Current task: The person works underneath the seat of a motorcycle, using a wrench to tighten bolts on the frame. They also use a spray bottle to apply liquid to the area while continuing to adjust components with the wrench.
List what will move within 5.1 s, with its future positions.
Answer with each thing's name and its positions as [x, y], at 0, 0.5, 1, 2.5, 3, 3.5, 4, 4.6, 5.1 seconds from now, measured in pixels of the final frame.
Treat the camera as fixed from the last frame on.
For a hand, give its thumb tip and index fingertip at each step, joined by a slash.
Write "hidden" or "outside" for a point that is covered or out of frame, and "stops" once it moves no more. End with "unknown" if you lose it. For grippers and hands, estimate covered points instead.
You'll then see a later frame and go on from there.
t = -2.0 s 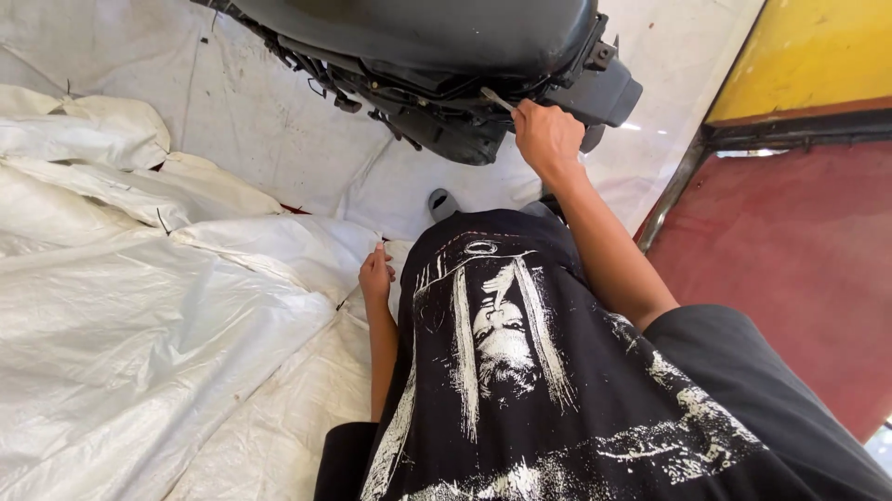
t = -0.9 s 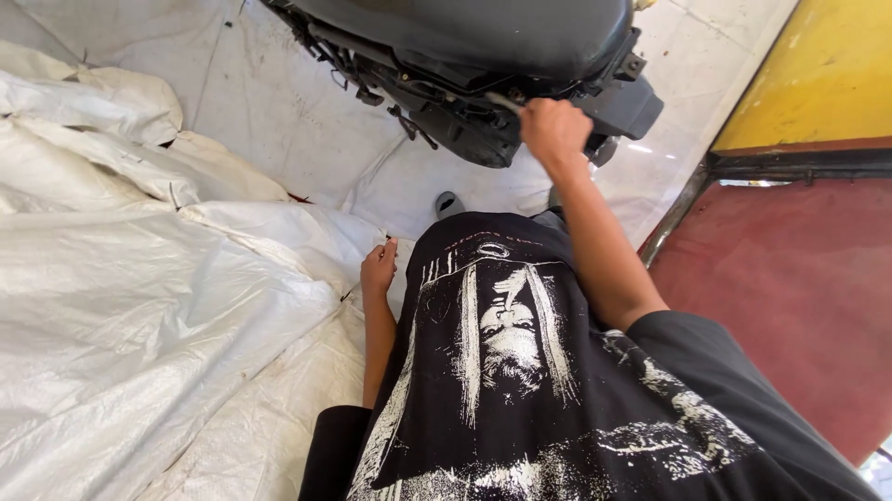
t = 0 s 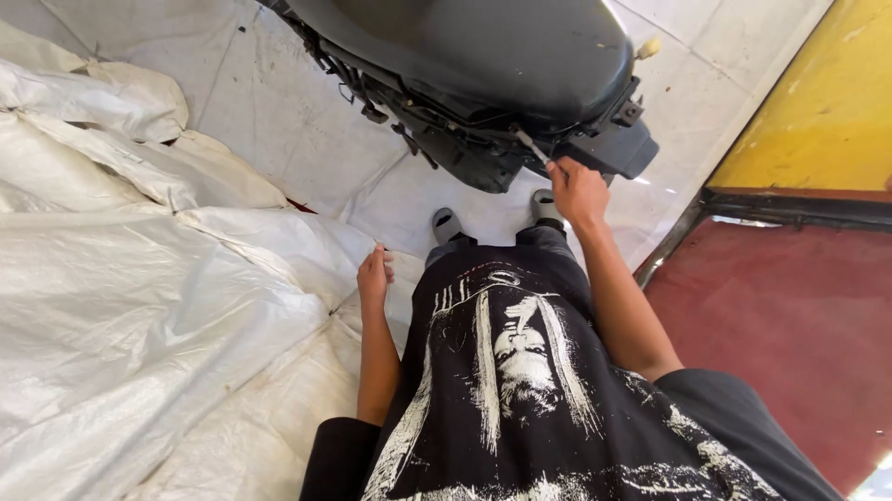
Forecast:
slim silvery hand tool (wrench or brush): [537, 150] [554, 166] [554, 154] [526, 132] [485, 139] [498, 136] [483, 135] [520, 130] [489, 123]
left hand: [381, 247]/[392, 260] [494, 173]/[503, 197] [504, 212]/[517, 230] [414, 247]/[410, 274] [415, 250]/[412, 272] [409, 220]/[419, 233] [457, 174]/[455, 190] [433, 200]/[437, 214] [390, 220]/[402, 235]
right hand: [550, 168]/[553, 173] [576, 170]/[580, 171] [573, 164]/[577, 165] [545, 145]/[550, 150] [502, 150]/[512, 146] [516, 150]/[527, 151] [501, 148]/[509, 151] [527, 143]/[532, 145] [502, 138]/[507, 143]

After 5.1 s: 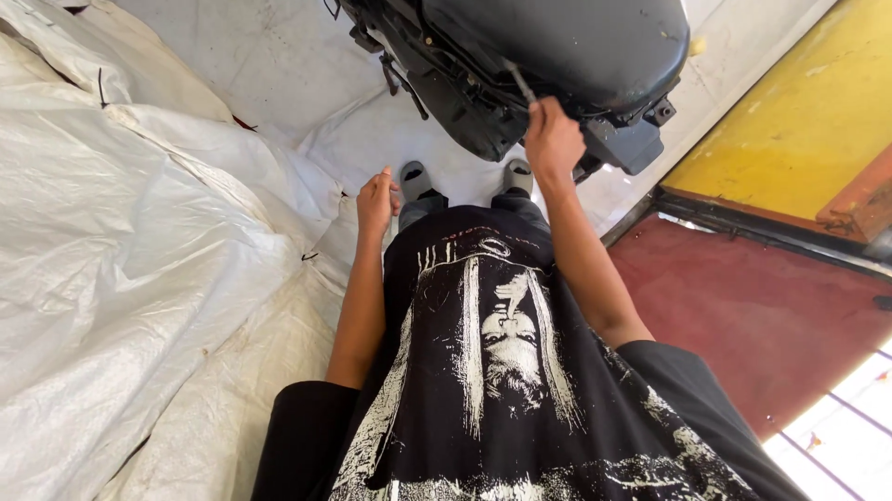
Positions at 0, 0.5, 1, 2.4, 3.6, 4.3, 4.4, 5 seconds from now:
slim silvery hand tool (wrench or brush): [523, 85] [541, 95] [516, 81] [469, 62] [550, 109] [545, 113] [544, 111] [565, 109]
clear spray bottle with gold nozzle: hidden hidden hidden hidden [360, 219] [363, 222] [364, 223] [386, 228]
left hand: [388, 172]/[397, 190] [369, 184]/[374, 203] [371, 199]/[368, 219] [338, 210]/[351, 229] [375, 216]/[370, 227] [378, 225]/[369, 232] [379, 224]/[367, 232] [402, 223]/[395, 234]
right hand: [534, 104]/[536, 111] [551, 113]/[551, 119] [531, 99]/[531, 107] [488, 81]/[493, 89] [565, 130]/[564, 133] [564, 130]/[567, 132] [561, 128]/[565, 132] [584, 123]/[584, 132]

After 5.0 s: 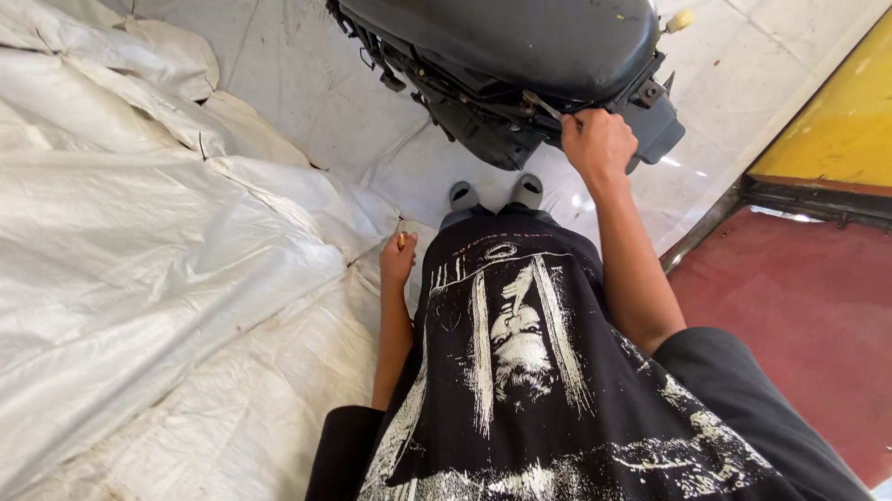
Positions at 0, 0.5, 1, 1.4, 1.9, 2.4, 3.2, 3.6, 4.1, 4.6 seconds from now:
slim silvery hand tool (wrench or brush): [546, 109] [553, 115] [547, 116] [553, 121] [480, 149] [480, 96] [429, 71] [435, 72] [432, 63] [415, 63]
clear spray bottle with gold nozzle: [401, 241] [424, 215] [400, 189] [381, 169] [368, 146] [352, 120] hidden hidden hidden hidden
left hand: [415, 235]/[411, 245] [439, 208]/[433, 219] [405, 175]/[409, 204] [386, 130]/[386, 167] [382, 88]/[373, 114] [362, 96]/[358, 125] [301, 146]/[293, 165] [304, 148]/[297, 166] [293, 146]/[286, 166] [291, 145]/[286, 165]
right hand: [567, 119]/[572, 127] [575, 124]/[577, 136] [569, 129]/[573, 135] [562, 143]/[564, 154] [491, 167]/[493, 175] [487, 110]/[490, 114] [439, 87]/[446, 94] [441, 85]/[447, 91] [436, 77]/[441, 84] [420, 78]/[429, 86]

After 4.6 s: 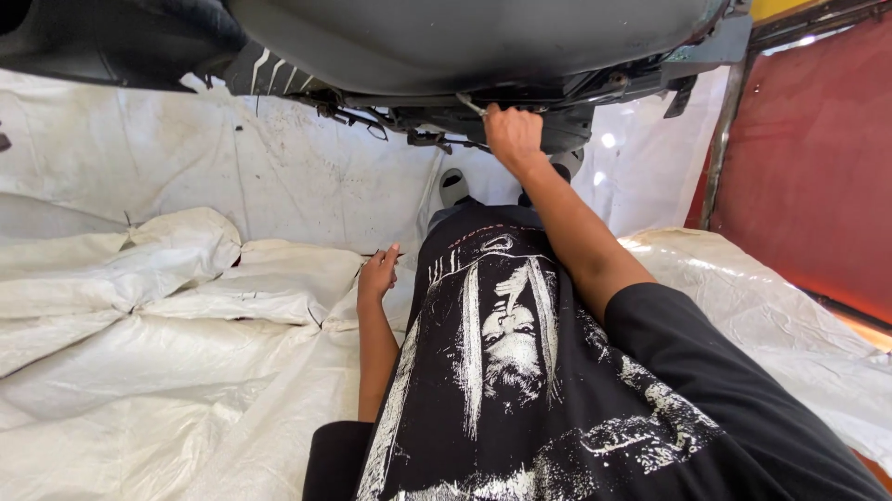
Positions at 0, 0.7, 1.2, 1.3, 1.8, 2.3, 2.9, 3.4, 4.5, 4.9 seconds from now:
slim silvery hand tool (wrench or brush): [474, 107] [503, 101] [514, 108] [532, 98] [575, 114] [647, 117] [652, 95] [660, 73] [631, 111] [616, 115]
clear spray bottle with gold nozzle: hidden hidden hidden hidden hidden [562, 147] [588, 133] [610, 38] [557, 77] [548, 81]
left hand: [398, 247]/[398, 268] [403, 248]/[401, 268] [412, 241]/[408, 262] [414, 240]/[410, 261] [460, 198]/[463, 212] [575, 126]/[567, 161] [600, 116]/[596, 141] [615, 43]/[617, 13] [579, 47]/outside [580, 45]/outside
right hand: [487, 117]/[495, 119] [515, 110]/[522, 114] [534, 113]/[539, 116] [547, 109]/[550, 114] [596, 120]/[601, 127] [675, 123]/[672, 127] [675, 97]/[677, 99] [678, 77]/[686, 86] [637, 129]/[624, 129] [619, 132]/[606, 131]

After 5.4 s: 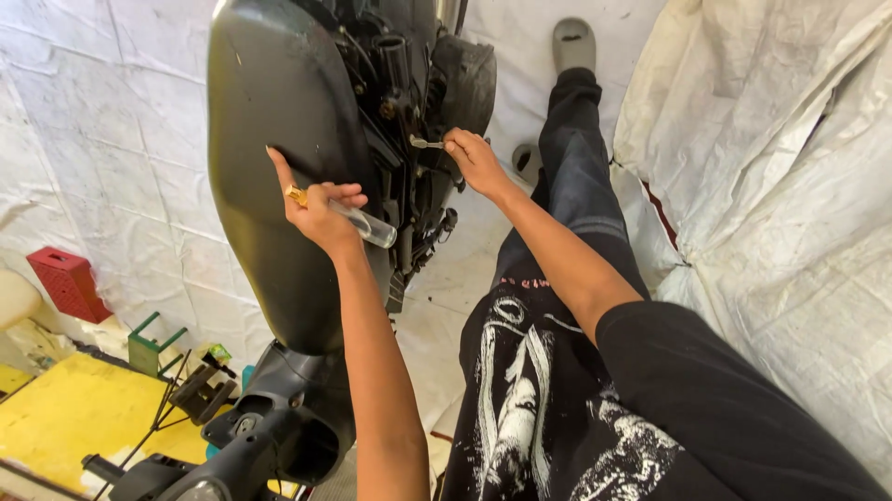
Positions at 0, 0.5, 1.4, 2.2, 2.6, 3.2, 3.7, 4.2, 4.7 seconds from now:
slim silvery hand tool (wrench or brush): [432, 145] [430, 128] [433, 128] [415, 201] [414, 188] [419, 198] [424, 175] [427, 169] [425, 195]
left hand: [322, 185]/[267, 154] [327, 198]/[276, 157] [321, 189]/[268, 163] [317, 191]/[270, 154] [321, 197]/[278, 158] [319, 190]/[275, 161] [327, 189]/[283, 158] stops
right hand: [445, 138]/[445, 150] [447, 119]/[446, 124] [448, 137]/[444, 152] [420, 222]/[415, 234] [416, 212]/[411, 223] [420, 215]/[413, 225] [426, 194]/[418, 205] [431, 191]/[422, 199] [430, 210]/[421, 218]

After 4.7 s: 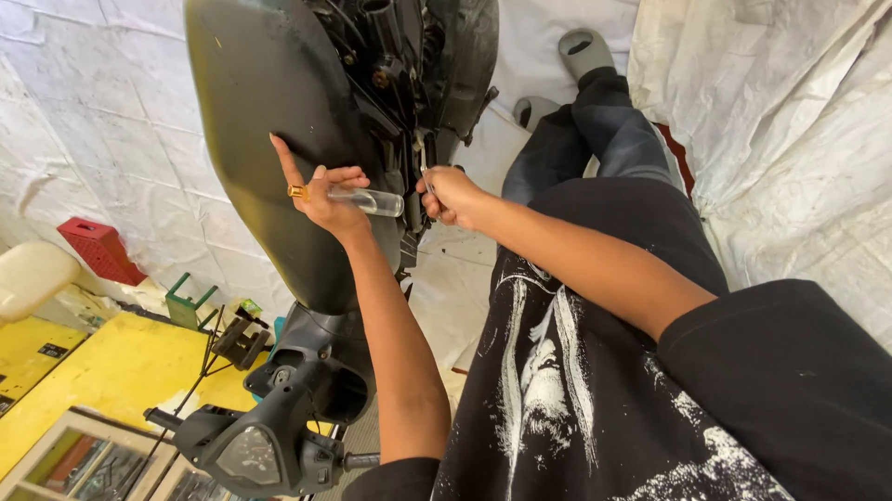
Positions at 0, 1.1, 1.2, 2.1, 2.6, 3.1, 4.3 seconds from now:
slim silvery hand tool (wrench or brush): [424, 163] [426, 161] [423, 173] [419, 175] [418, 163] [416, 171] [423, 185]
left hand: [318, 172]/[275, 144] [324, 185]/[280, 149] [319, 178]/[275, 139] [313, 168]/[262, 128] [315, 175]/[263, 132] [313, 174]/[263, 132] [316, 185]/[257, 143]
right hand: [430, 178]/[422, 187] [434, 180]/[426, 189] [431, 192]/[424, 203] [424, 193]/[419, 204] [418, 171]/[415, 184] [423, 193]/[418, 206] [434, 203]/[433, 214]

